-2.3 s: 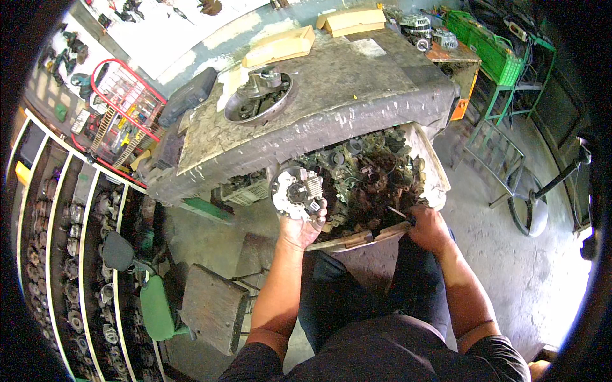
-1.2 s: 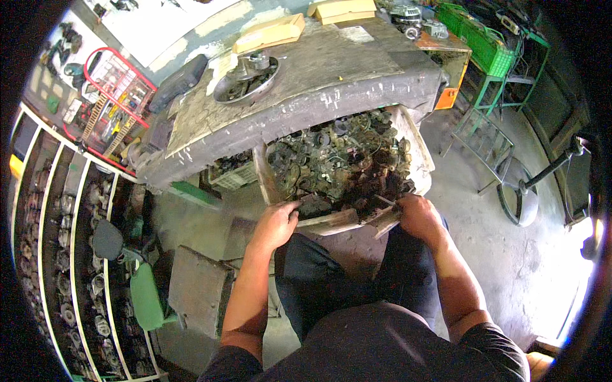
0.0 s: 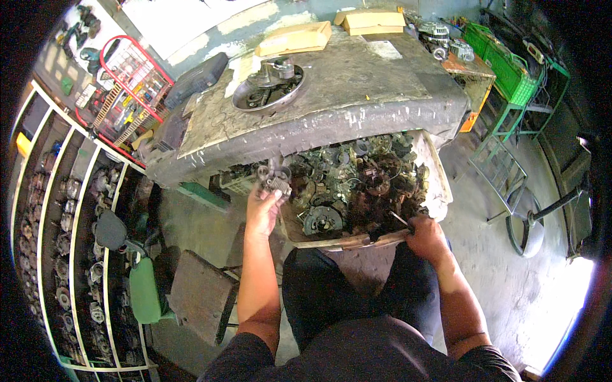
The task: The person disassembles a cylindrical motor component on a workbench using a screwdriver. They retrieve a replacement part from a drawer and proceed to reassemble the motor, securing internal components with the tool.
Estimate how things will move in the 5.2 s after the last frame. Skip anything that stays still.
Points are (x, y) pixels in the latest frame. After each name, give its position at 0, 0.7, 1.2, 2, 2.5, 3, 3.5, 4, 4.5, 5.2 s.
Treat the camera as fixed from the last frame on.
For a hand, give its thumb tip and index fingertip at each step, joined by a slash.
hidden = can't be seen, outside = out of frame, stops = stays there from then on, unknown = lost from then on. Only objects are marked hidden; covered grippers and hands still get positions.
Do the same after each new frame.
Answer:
black round brush holder plate: hidden hidden hidden hidden hidden hidden hidden (397, 153) (376, 156) (416, 168)
blue-handled screwdriver: (406, 224) (409, 222) (409, 222) (410, 225) (408, 221) (409, 253) (397, 214) (383, 176) (400, 149) (448, 199)
white plastic bin of scrap parts: (359, 189) (359, 189) (359, 189) (358, 190) (359, 190) (359, 197) (357, 199) (357, 199) (354, 200) (374, 199)
small grey metal motor part: (274, 179) (324, 211) (324, 211) (324, 211) (324, 211) (324, 211) (324, 211) (324, 211) (324, 211) hidden
left hand: (280, 191)/(272, 172) (323, 179)/(307, 166) (269, 172)/(264, 167) (280, 184)/(268, 177) (282, 187)/(277, 184) (281, 205)/(274, 201) (280, 206)/(275, 204) (280, 206)/(271, 203) (280, 205)/(275, 204) (329, 210)/(305, 182)
right hand: (410, 234)/(409, 227) (411, 234)/(411, 224) (411, 235)/(411, 224) (412, 234)/(412, 224) (410, 235)/(411, 227) (419, 262)/(418, 259) (409, 153)/(411, 148) (392, 188)/(392, 180) (401, 163)/(404, 156) (441, 175)/(433, 163)

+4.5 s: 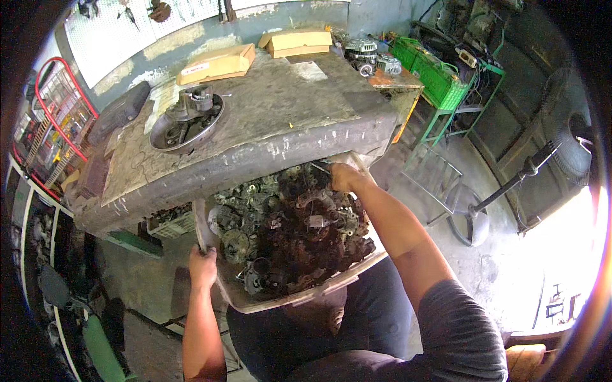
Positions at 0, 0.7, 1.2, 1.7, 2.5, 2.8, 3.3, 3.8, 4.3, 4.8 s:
black round brush holder plate: (304, 183) (351, 196) (279, 241) hidden hidden hidden hidden hidden hidden hidden
blue-handled screwdriver: (328, 172) (392, 223) (312, 245) (375, 181) (434, 346) hidden hidden hidden hidden hidden
white plastic bin of scrap parts: (287, 232) (307, 236) stops
left hand: (211, 249)/(206, 247) (263, 252)/(233, 225) (252, 247)/(267, 228) (198, 101)/(243, 104) unknown
right hand: (331, 186)/(333, 178) (378, 199)/(367, 187) (294, 280)/(290, 223) (336, 192)/(340, 175) (395, 338)/(393, 347) outside unknown

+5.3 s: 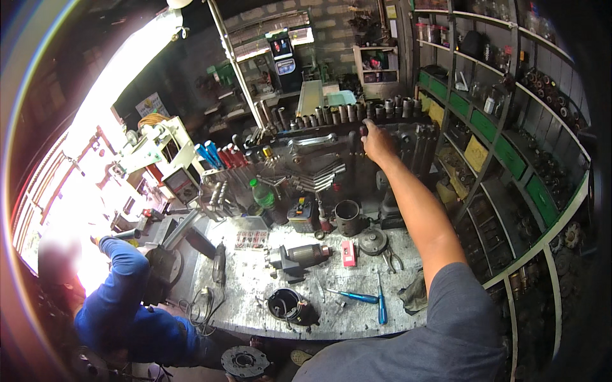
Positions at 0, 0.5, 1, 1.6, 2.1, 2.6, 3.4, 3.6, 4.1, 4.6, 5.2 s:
black round brush holder plate: (245, 361) (240, 379) (233, 360) (239, 350) (251, 336) (250, 346) (255, 350) (253, 349) stops
red-handled screwdriver: (364, 132) (377, 185) (387, 246) (421, 235) (397, 248) (266, 342) (259, 344) (261, 343) (286, 344) (289, 342) (287, 348)
left hand: (222, 367)/(231, 349) outside/(227, 367) (209, 369)/(220, 350) (213, 358)/(230, 339) (223, 345)/(244, 325) (222, 355)/(240, 335) (226, 353)/(246, 338) (220, 355)/(247, 336) (224, 357)/(248, 339) (226, 358)/(243, 335) (241, 353)/(245, 335)
right hand: (363, 138)/(365, 124) (367, 119)/(369, 106) (374, 174)/(378, 160) (433, 242)/(432, 230) (404, 258)/(400, 245) (292, 343)/(282, 332) (278, 346)/(272, 333) (282, 343)/(277, 332) (304, 344)/(303, 339) (305, 342)/(302, 338) (299, 352)/(297, 345)

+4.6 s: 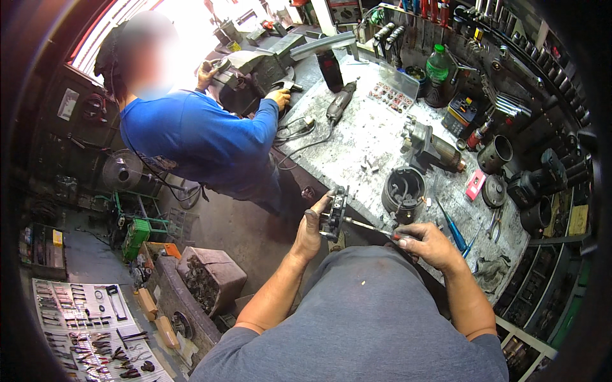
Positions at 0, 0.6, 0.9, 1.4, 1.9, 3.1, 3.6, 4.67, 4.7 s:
black round brush holder plate: (335, 212) (334, 214) (334, 215) (336, 214) (359, 225) (395, 236) (391, 235) (359, 228) (357, 225)
red-handled screwdriver: (384, 233) (376, 238) (378, 241) (383, 240) (393, 242) hidden hidden (379, 257) (380, 253)
left hand: (306, 214)/(331, 191) (327, 216)/(335, 194) (327, 218)/(333, 194) (333, 239)/(330, 190) (361, 255)/(348, 189) (380, 277)/(389, 199) (375, 276)/(379, 197) (354, 249)/(346, 198) (352, 245)/(343, 197)
right hand: (399, 244)/(394, 235) (384, 251)/(384, 240) (383, 255)/(387, 241) (391, 254)/(389, 237) (390, 253)/(387, 238) (385, 250)/(382, 233) (395, 247)/(390, 239) (375, 265)/(375, 264) (377, 264)/(377, 262)

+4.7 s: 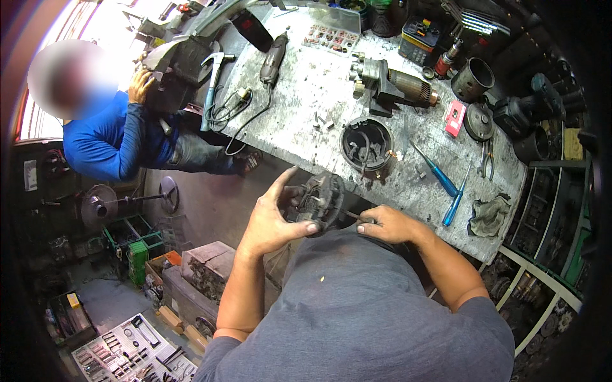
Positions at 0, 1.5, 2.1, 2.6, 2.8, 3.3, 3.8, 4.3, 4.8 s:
black round brush holder plate: (318, 202) (319, 206) (314, 205) (316, 199) (352, 183) (428, 177) (427, 173) (423, 167) (423, 151)
red-handled screwdriver: (360, 218) (370, 218) (362, 206) (377, 208) (423, 200) (475, 202) (475, 200) (470, 190) (474, 181)
left hand: (317, 230)/(296, 172) (311, 240)/(307, 180) (303, 197)/(313, 183) (316, 208)/(308, 174) (351, 192)/(340, 157) (440, 173)/(417, 156) (429, 157)/(428, 161) (430, 156)/(419, 154) (435, 163)/(411, 131)
right hand: (358, 233)/(359, 229) (377, 235)/(380, 220) (375, 225)/(374, 207) (398, 219)/(401, 202) (472, 195)/(455, 182) (496, 223)/(499, 201) (492, 219)/(497, 200) (486, 204)/(487, 193) (480, 198)/(484, 190)

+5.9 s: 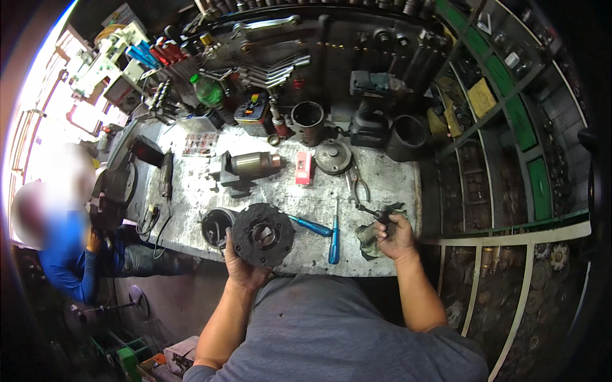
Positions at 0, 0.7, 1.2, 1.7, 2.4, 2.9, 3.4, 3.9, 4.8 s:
black round brush holder plate: (263, 235) (276, 237) (278, 221) (286, 220) (280, 229) (281, 225) (284, 229) (280, 226) (283, 209)
red-handled screwdriver: (379, 216) (332, 229) (301, 220) (305, 218) (330, 213) (333, 212) (336, 216) (334, 214) (346, 202)
left hand: (223, 227)/(260, 212) (243, 228)/(275, 218) (269, 226)/(274, 207) (281, 217)/(278, 205) (252, 214)/(283, 210) (264, 216)/(283, 214) (274, 222)/(282, 219) (273, 218)/(275, 215) (294, 213)/(269, 197)
right hand: (391, 214)/(384, 215) (370, 215)/(365, 201) (288, 224)/(289, 213) (294, 220)/(293, 212) (349, 205)/(352, 197) (350, 204)/(354, 198) (361, 212)/(364, 193) (362, 217)/(360, 204) (365, 209)/(366, 202)

